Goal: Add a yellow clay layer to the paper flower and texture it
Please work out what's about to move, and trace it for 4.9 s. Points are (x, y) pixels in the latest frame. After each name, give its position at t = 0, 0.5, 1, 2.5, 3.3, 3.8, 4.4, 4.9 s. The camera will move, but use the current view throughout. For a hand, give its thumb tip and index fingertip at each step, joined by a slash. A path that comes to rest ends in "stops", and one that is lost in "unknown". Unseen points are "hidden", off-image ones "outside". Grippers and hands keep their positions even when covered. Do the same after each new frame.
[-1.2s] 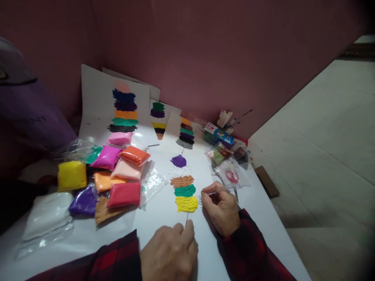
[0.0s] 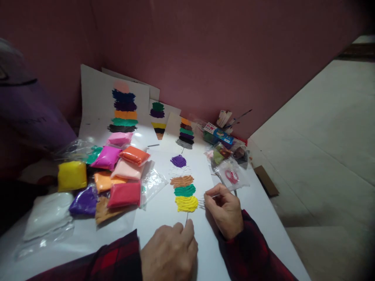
thin metal sculpting tool: (213, 197) (210, 203) (211, 203) (210, 206) (216, 197) (214, 196) (209, 197) (209, 197)
right hand: (206, 195)/(208, 198) (204, 200)/(203, 207) (207, 200)/(205, 207) (207, 204)/(204, 210) (203, 195)/(205, 197) (201, 194)/(202, 194) (196, 196)/(194, 196) (197, 195)/(195, 196)

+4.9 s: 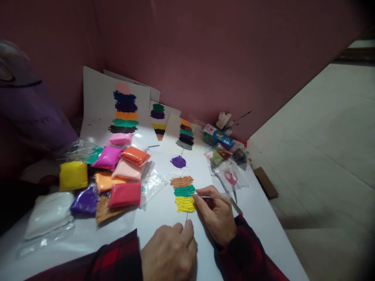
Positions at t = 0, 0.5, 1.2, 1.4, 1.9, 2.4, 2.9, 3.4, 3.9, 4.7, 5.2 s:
right hand: (197, 195)/(195, 196) (197, 195)/(193, 197) (198, 195)/(196, 197) (197, 195)/(195, 197) (198, 194)/(196, 198) (200, 193)/(197, 198) (196, 199)/(195, 202) (196, 196)/(199, 204) (196, 195)/(200, 204) stops

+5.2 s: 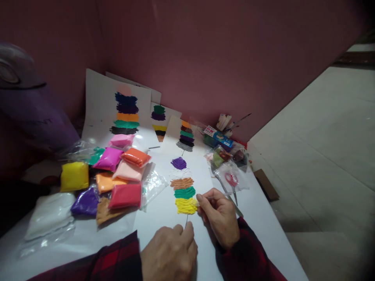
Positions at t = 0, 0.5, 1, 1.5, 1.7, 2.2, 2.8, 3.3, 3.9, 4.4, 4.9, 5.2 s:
right hand: (197, 194)/(202, 204) (198, 193)/(204, 203) (199, 192)/(205, 202) (204, 187)/(210, 198) (205, 186)/(211, 198) (200, 191)/(207, 202) (203, 192)/(207, 199) (200, 194)/(205, 202) (199, 195)/(204, 203) (200, 194)/(205, 202) (200, 194)/(207, 202) (200, 194)/(205, 204)

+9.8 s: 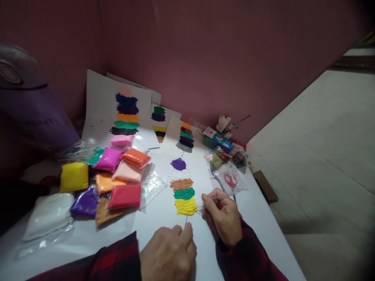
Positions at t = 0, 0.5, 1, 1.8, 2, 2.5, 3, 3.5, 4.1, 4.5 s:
right hand: (200, 195)/(208, 205) (201, 195)/(208, 205) (202, 194)/(209, 204) (205, 191)/(211, 204) (203, 193)/(210, 205) (202, 195)/(209, 207) (207, 191)/(212, 203) (202, 197)/(208, 211) (201, 197)/(208, 212) (201, 199)/(208, 215)

